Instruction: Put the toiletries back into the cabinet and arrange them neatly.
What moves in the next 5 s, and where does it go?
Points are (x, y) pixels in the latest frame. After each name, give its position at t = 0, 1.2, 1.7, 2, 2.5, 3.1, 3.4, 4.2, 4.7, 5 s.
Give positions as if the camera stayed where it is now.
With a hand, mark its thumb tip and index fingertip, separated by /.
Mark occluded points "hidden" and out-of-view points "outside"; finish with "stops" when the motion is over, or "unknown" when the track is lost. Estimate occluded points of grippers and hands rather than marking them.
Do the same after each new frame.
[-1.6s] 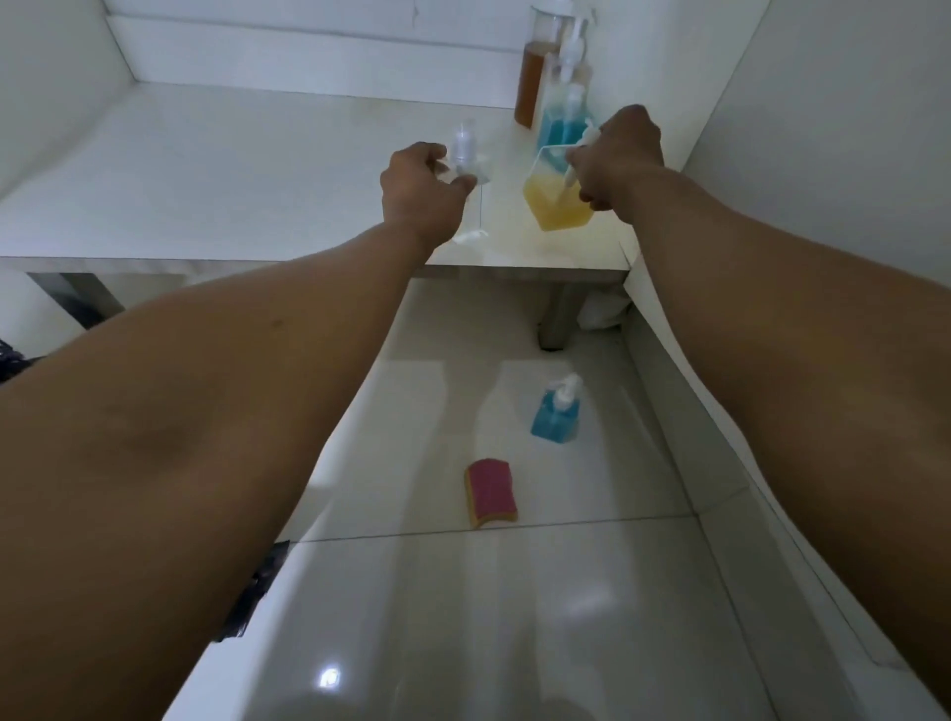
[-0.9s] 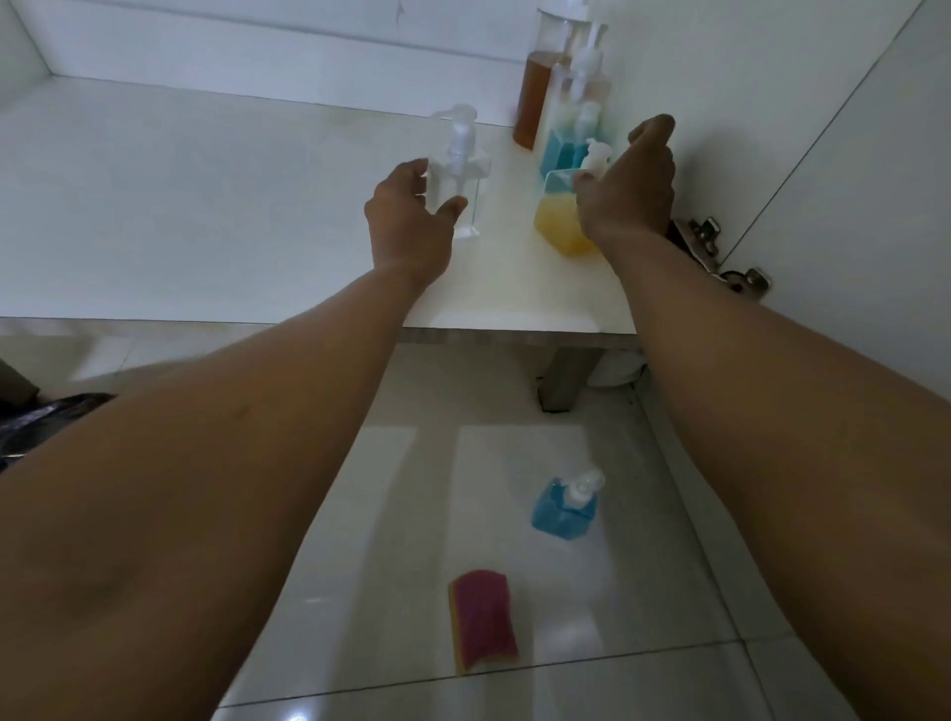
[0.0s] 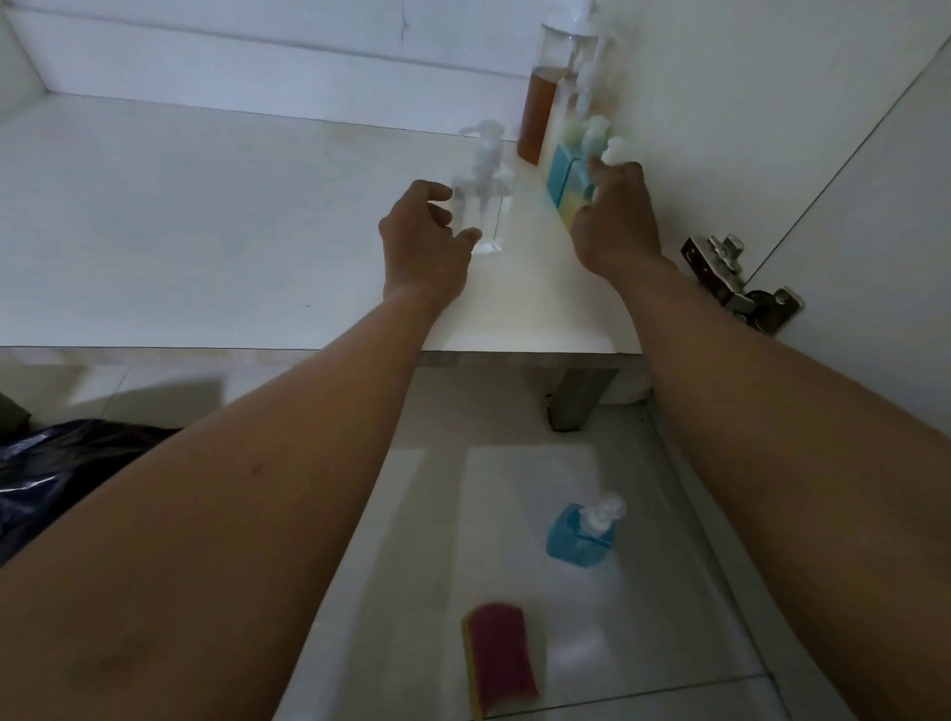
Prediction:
clear square pump bottle: (484, 204) (604, 214) (630, 194) (622, 198) stops
blue soap pump bottle: (582, 534) (582, 534) (582, 534) (582, 534) (582, 534) (573, 531) (576, 525) (605, 286) (608, 247) (618, 220)
pink and yellow sponge: (499, 657) (499, 657) (499, 657) (499, 657) (499, 657) (507, 658) (504, 626) (445, 279) (457, 265) (456, 263)
left hand: (476, 230)/(445, 197) (502, 249)/(484, 233) (498, 248)/(481, 232) (490, 270)/(487, 270) (531, 536)/(507, 502) outside/(483, 624) (507, 680)/(488, 596) (457, 314)/(420, 268) (465, 286)/(431, 248) (465, 281)/(431, 244)
right hand: (583, 210)/(592, 161) (608, 247)/(613, 188) (597, 262)/(601, 194) (610, 302)/(592, 287) (571, 451)/(624, 422) (556, 552)/(602, 516) (559, 549)/(602, 518) (611, 252)/(670, 227) (604, 235)/(651, 213) (601, 232)/(648, 206)

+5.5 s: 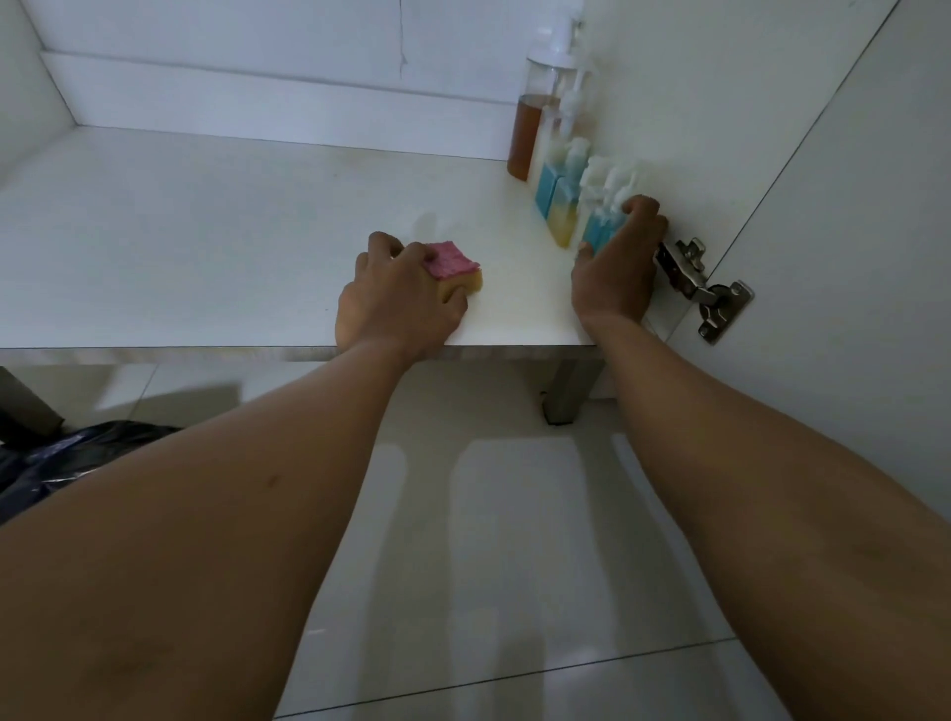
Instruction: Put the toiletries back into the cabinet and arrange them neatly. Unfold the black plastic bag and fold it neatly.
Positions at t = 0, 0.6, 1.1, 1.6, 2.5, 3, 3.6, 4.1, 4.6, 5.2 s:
pink and yellow sponge: (453, 268) (461, 261) (469, 254) (495, 214) (489, 163) stops
left hand: (462, 287)/(432, 254) (458, 278)/(413, 213) (447, 286)/(414, 228) (426, 218)/(402, 199) (434, 216)/(404, 189) (433, 216)/(404, 191) (413, 243)/(399, 229) (318, 378)/(309, 343) outside outside
right hand: (587, 243)/(622, 212) (488, 250)/(487, 249) (479, 267)/(483, 250) (506, 223)/(511, 214) (509, 149)/(516, 143) (483, 171)/(479, 153) (495, 269)/(485, 262) (448, 330)/(452, 319) (14, 478)/(20, 462) outside

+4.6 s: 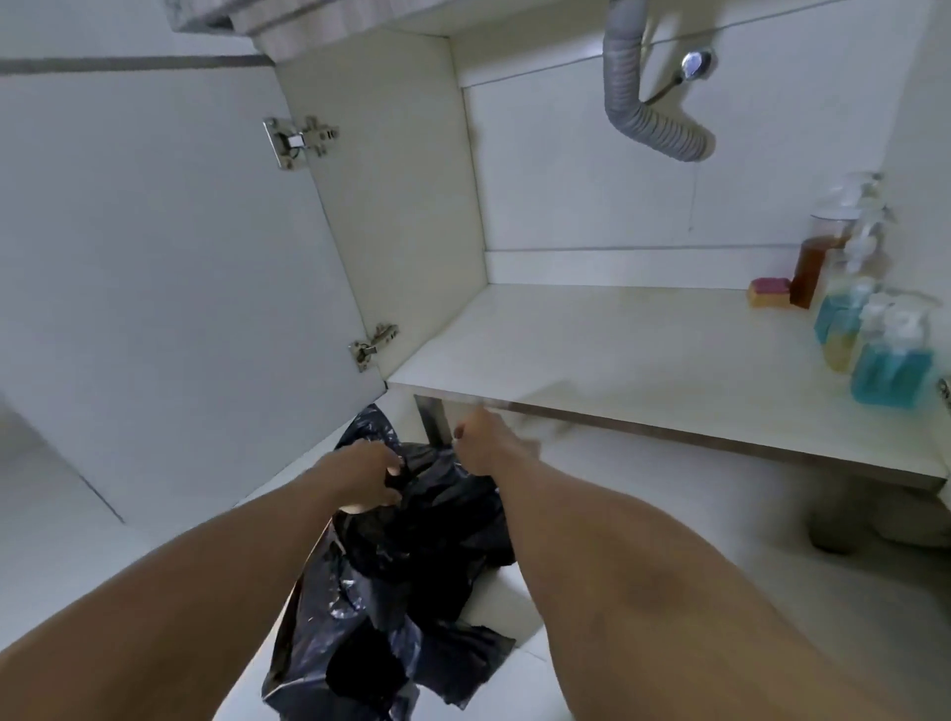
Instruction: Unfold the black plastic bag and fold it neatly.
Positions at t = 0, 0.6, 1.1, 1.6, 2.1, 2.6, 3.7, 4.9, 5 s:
black plastic bag: (379, 498) (366, 495) (377, 498) (308, 491) (340, 428) (608, 465) outside outside outside
left hand: (400, 496)/(395, 472) (355, 487)/(338, 490) (350, 484)/(357, 485) (319, 438)/(308, 448) (308, 383)/(319, 374) (530, 424)/(544, 405) outside outside outside
right hand: (468, 445)/(466, 441) (426, 478)/(424, 468) (389, 447)/(424, 413) (355, 403)/(364, 414) (429, 346)/(440, 387) (735, 500)/(737, 505) outside outside outside

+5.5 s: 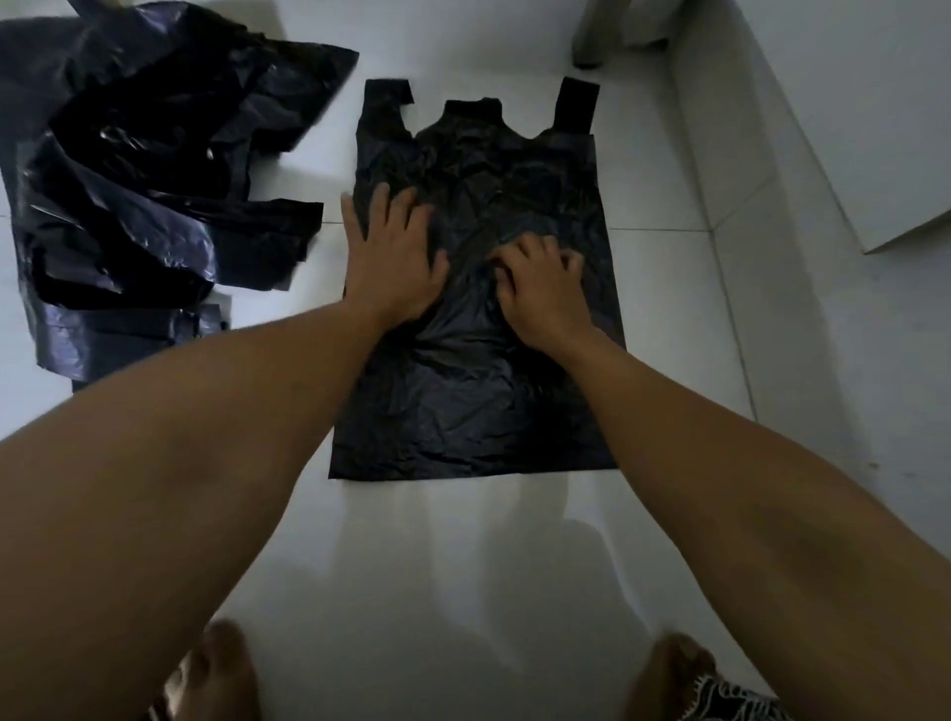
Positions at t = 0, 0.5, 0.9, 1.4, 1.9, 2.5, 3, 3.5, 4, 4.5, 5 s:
black plastic bag: (473, 297) (488, 232) (490, 209) (483, 186) (473, 147) (474, 152) (477, 174) (485, 192) (487, 247) (480, 295) (472, 300)
left hand: (440, 250)/(424, 212) (488, 243)/(439, 189) (490, 244)/(440, 184) (488, 243)/(438, 188) (488, 242)/(439, 187) (487, 244)/(439, 189) (490, 245)/(435, 187) (491, 247)/(437, 187) (463, 204)/(422, 160) (450, 430)/(404, 335) (452, 433)/(403, 324)
right hand: (499, 270)/(494, 260) (532, 196)/(539, 180) (543, 151)/(546, 144) (476, 132)/(468, 124) (380, 85)/(375, 75) (380, 128)/(381, 122) (433, 147)/(437, 152) (539, 151)/(534, 149) (508, 334)/(510, 322) (480, 343)/(483, 324) (598, 366)/(610, 343)

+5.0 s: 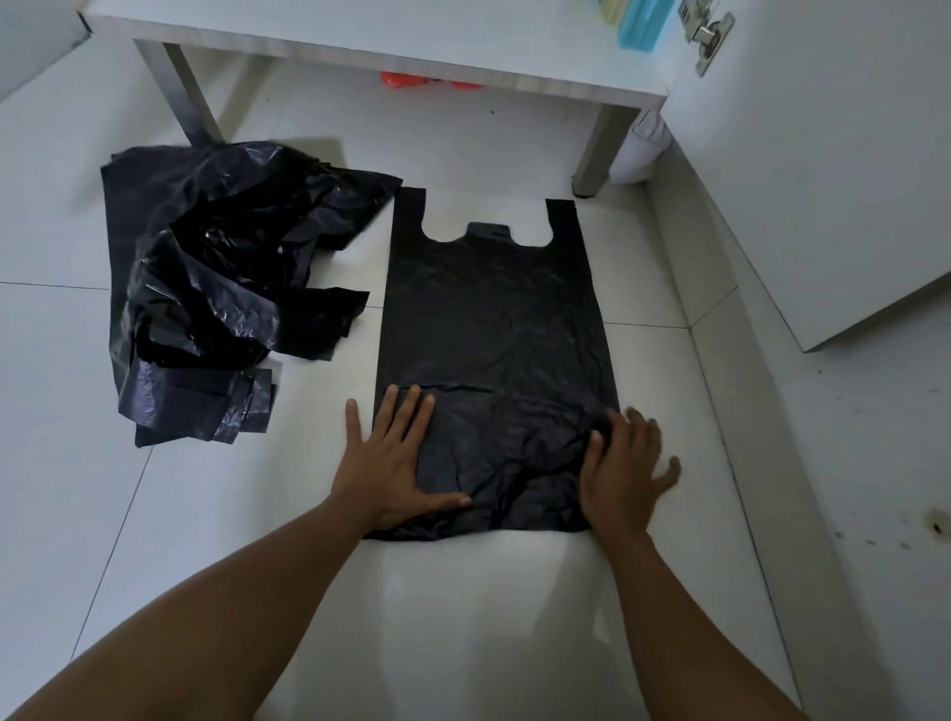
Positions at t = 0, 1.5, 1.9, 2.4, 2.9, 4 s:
black plastic bag: (495, 372) (323, 303) stops
black plastic bag: hidden (179, 294) (189, 321) (138, 222) (238, 154) (519, 436)
left hand: (465, 491)/(427, 392) (138, 328)/(132, 339) (156, 294)/(152, 297) (64, 147)/outside (159, 109)/(150, 103) (476, 267)/(480, 277)
right hand: (595, 437)/(606, 418) (148, 276)/(173, 246) (205, 292)/(190, 294) (194, 171)/(191, 197) (300, 99)/(292, 78) (546, 275)/(531, 269)

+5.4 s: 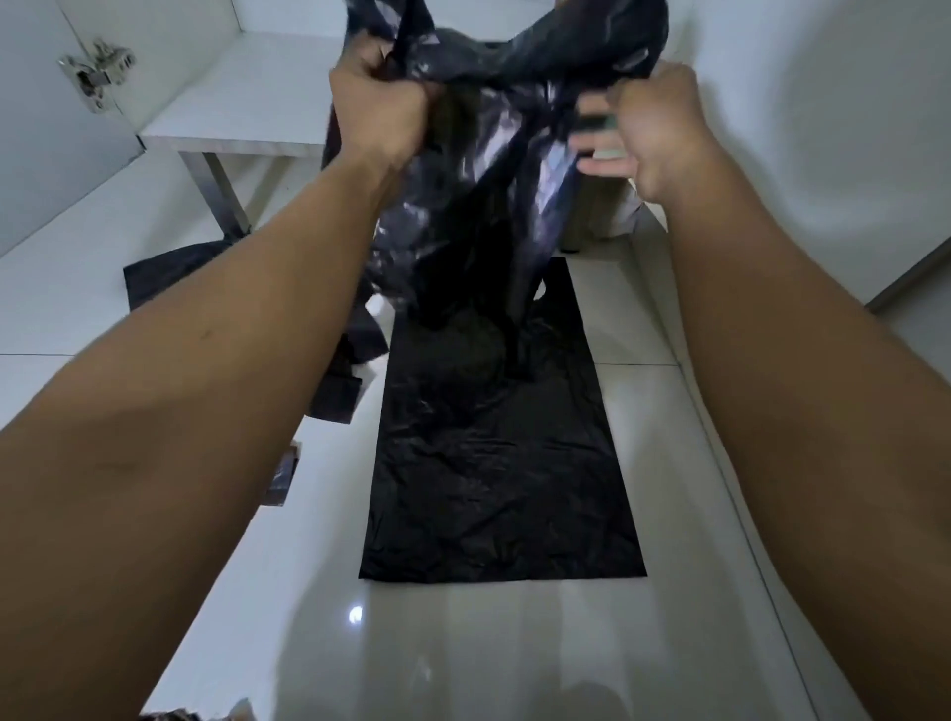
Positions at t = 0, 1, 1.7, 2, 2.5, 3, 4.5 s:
black plastic bag: (483, 164) (491, 393) (493, 417) stops
left hand: (448, 103)/(428, 76) (396, 428)/(406, 419) (421, 492)/(400, 443) (425, 515)/(395, 467) (464, 512)/(438, 454) (478, 512)/(444, 451) (490, 529)/(443, 449)
right hand: (608, 92)/(584, 93) (601, 457)/(587, 433) (612, 499)/(609, 484) (610, 526)/(622, 503) (511, 497)/(523, 475) (527, 502)/(531, 481) (652, 530)/(675, 540)

